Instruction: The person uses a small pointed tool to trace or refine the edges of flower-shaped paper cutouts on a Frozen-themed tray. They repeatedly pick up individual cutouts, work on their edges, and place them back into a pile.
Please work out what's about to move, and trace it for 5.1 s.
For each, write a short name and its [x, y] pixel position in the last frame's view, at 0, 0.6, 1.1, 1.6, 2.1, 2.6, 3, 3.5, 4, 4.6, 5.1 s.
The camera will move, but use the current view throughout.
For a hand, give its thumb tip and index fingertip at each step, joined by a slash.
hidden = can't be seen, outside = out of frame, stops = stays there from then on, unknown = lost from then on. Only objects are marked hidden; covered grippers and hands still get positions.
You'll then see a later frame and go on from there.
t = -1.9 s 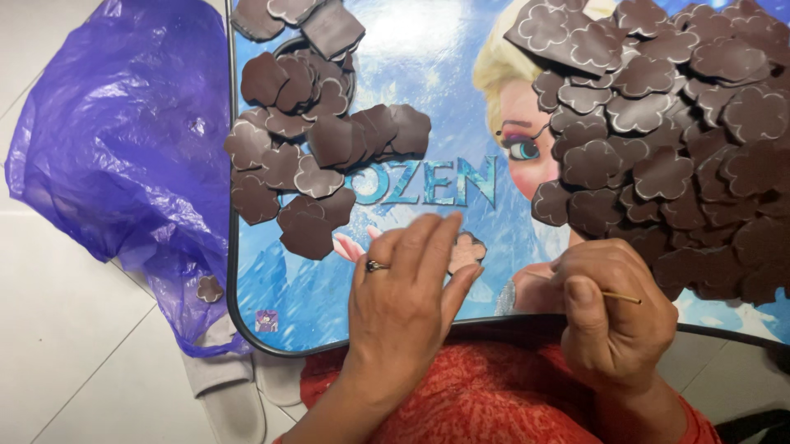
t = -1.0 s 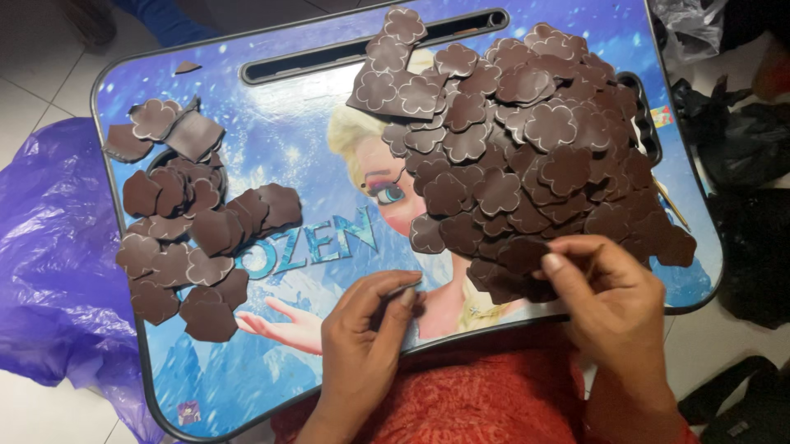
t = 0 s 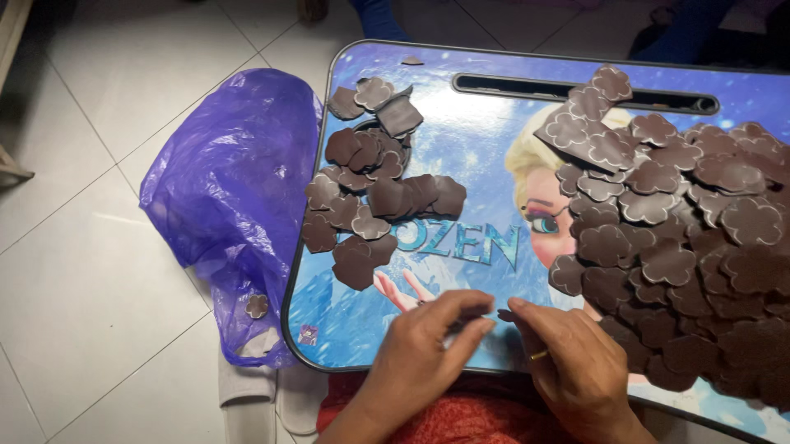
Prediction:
thin pointed tracing tool: [539, 355] [506, 319] [505, 320] [504, 320] [502, 319] [504, 317] [505, 318] [508, 316] [511, 313] stops
tan flower template: [506, 316] [495, 298] stops
brown cutout with white outline: [369, 223] [369, 223] [377, 235] [409, 263] stops
plain brown cutout: hidden hidden hidden hidden hidden hidden hidden [436, 171] [462, 174] stops
rounded brown cutout: hidden hidden hidden hidden hidden hidden hidden hidden hidden [418, 203] [404, 181]
left hand: [480, 326]/[481, 304] [337, 241]/[332, 228] [387, 246]/[362, 221] [300, 169]/[299, 156] [338, 198]/[327, 180] [385, 152]/[378, 118] [434, 202]/[428, 165] [420, 154]/[418, 147] [435, 169]/[426, 132] [422, 226]/[408, 180] [400, 159]/[418, 159]
right hand: [523, 325]/[522, 298] [491, 305]/[500, 277] [488, 307]/[499, 279] [486, 306]/[500, 279] [486, 310]/[500, 280] [488, 306]/[499, 278] [487, 308]/[501, 278] [504, 304]/[509, 276] [501, 305]/[508, 274] [498, 305]/[512, 275] [509, 303]/[514, 273]

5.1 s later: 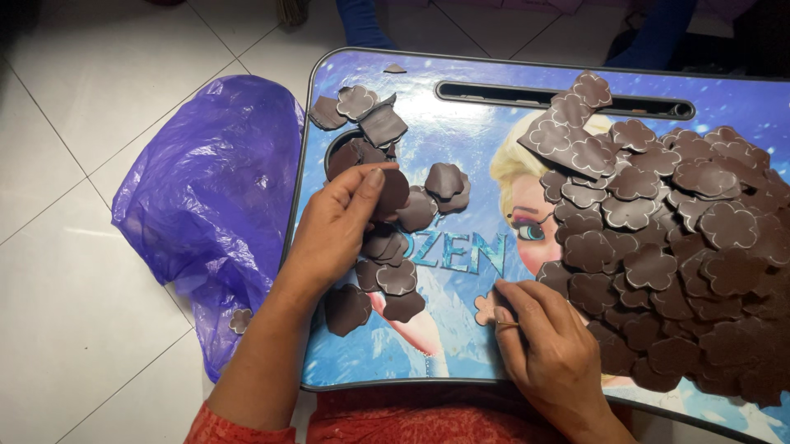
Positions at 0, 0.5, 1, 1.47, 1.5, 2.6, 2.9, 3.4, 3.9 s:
thin pointed tracing tool: [504, 323] [505, 326] [509, 323] [543, 340] [542, 337] [497, 309] [496, 311] [496, 310] [540, 317]
tan flower template: [485, 308] [485, 308] [485, 308] [510, 327] [511, 325] [470, 319] [470, 323] [470, 322] [478, 322]
left hand: [383, 172]/[402, 170] [401, 203]/[393, 171] [449, 195]/[448, 166] [470, 316]/[475, 283] [470, 318]/[473, 277] [447, 333]/[441, 316] [459, 345]/[446, 315] [461, 343]/[443, 313] [464, 344]/[451, 304]
right hand: [498, 313]/[502, 284] [503, 319]/[504, 286] [494, 320]/[505, 291] [524, 330]/[532, 321] [526, 329]/[533, 320] [475, 307]/[477, 294] [475, 308]/[481, 301] [475, 309]/[481, 301] [514, 303]/[513, 286]

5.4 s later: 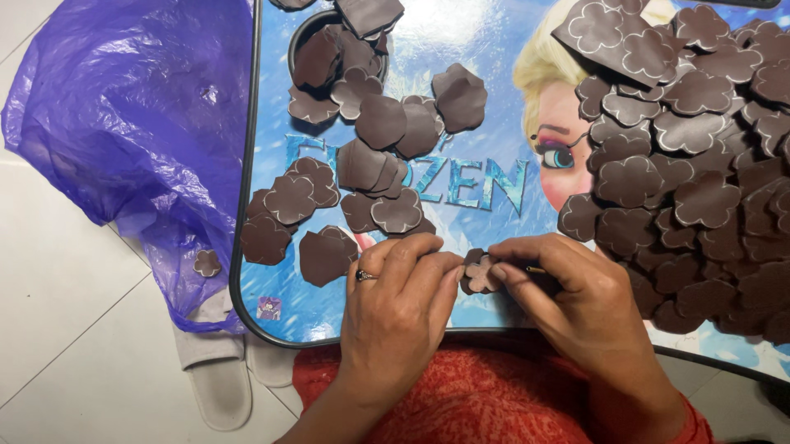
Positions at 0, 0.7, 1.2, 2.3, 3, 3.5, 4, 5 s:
thin pointed tracing tool: [533, 269] [526, 265] [522, 277] [519, 282] [539, 280] [528, 313] stops
left hand: [456, 278]/[454, 261] [453, 297]/[449, 269] [456, 299]/[449, 268] [462, 299]/[446, 267] [466, 288]/[469, 259] [469, 290]/[469, 261] [469, 293]/[458, 263] [463, 300]/[457, 266]
right hand: [502, 271]/[499, 251] [490, 265]/[492, 244] [489, 267]/[493, 248] [484, 268]/[489, 248] [501, 269]/[509, 246] [501, 285]/[507, 258] [495, 294]/[509, 258] [493, 295]/[508, 260]

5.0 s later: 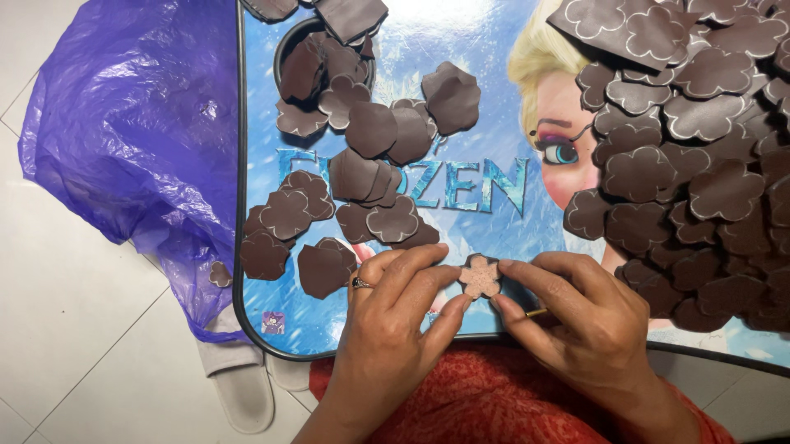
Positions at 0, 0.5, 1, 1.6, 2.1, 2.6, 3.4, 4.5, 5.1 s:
thin pointed tracing tool: [536, 313] [533, 311] [533, 309] [532, 307] [532, 306] [700, 349] [501, 320] [501, 321] [491, 316]
left hand: [464, 308]/[457, 274] [467, 307]/[457, 269] [466, 306]/[459, 263] [467, 306]/[457, 262] [470, 293]/[460, 260] [463, 331]/[473, 279] [462, 338]/[462, 286] [464, 336]/[461, 286] [462, 335]/[456, 299]
right hand: [497, 300]/[510, 264] [495, 301]/[505, 263] [497, 300]/[504, 262] [496, 302]/[502, 262] [498, 302]/[502, 262] [641, 324]/[594, 295] [481, 310]/[485, 305] [479, 303]/[486, 303] [467, 298]/[473, 295]

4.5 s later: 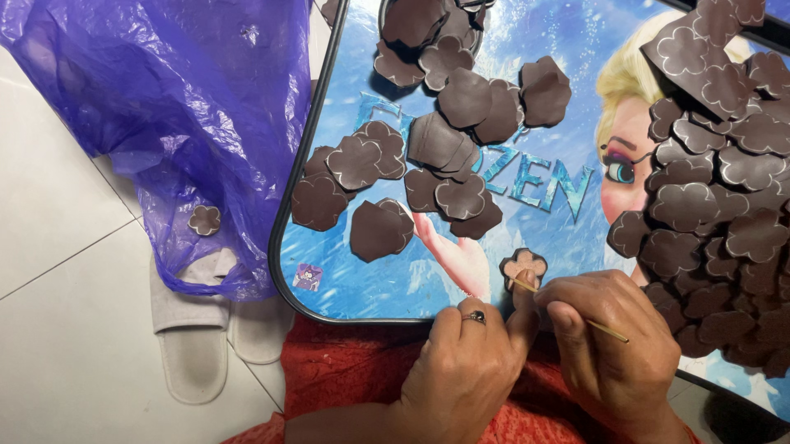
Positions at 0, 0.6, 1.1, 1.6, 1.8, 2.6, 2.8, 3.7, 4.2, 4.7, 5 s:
thin pointed tracing tool: [570, 312] [565, 305] [575, 304] [581, 295] [586, 285] [602, 282] [605, 289] [613, 291] [607, 307] [599, 318] [597, 319]
left hand: [502, 325]/[511, 276] [501, 324]/[502, 288] [502, 328]/[511, 273] [503, 331]/[513, 274] [505, 329]/[513, 273] [520, 315]/[518, 282] [521, 313]/[526, 271] [514, 312]/[537, 261] [517, 306]/[542, 259] [515, 308]/[541, 258] [511, 305]/[547, 259]
right hand: [550, 292]/[552, 293] [543, 284]/[545, 283] [548, 281]/[551, 283] [559, 273]/[559, 277] [563, 263]/[563, 267] [583, 262]/[580, 268] [585, 269]/[581, 274] [595, 270]/[589, 276] [588, 288]/[586, 292] [578, 302]/[578, 304] [573, 300]/[572, 302]

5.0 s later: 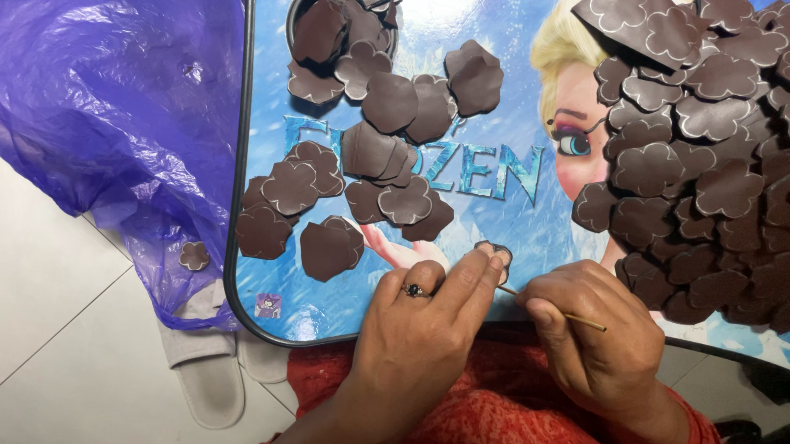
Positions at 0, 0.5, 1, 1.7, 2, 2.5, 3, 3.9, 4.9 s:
thin pointed tracing tool: [553, 308] [548, 311] [542, 313] [539, 317] [535, 317] [548, 312] [564, 302] [563, 271] [711, 258]
tan flower template: [491, 261] [492, 264] [489, 264] [489, 265] [489, 265] [490, 264] [492, 264] [506, 272] [469, 240]
brown flower cutout: [490, 263] [492, 264] [489, 264] [489, 265] [489, 265] [490, 264] [492, 264] [510, 275] [671, 209]
left hand: [470, 304]/[498, 252] [470, 289]/[497, 256] [471, 289]/[499, 258] [474, 288]/[497, 257] [475, 289]/[497, 258] [473, 287]/[497, 258] [475, 287]/[496, 261] [501, 283]/[497, 258] [454, 250]/[462, 214]
right hand: [526, 292]/[529, 293] [521, 299]/[527, 295] [515, 304]/[521, 297] [514, 305]/[519, 299] [507, 308]/[514, 299] [525, 298]/[529, 294] [539, 285]/[543, 290] [557, 278]/[554, 250] [700, 236]/[716, 226]

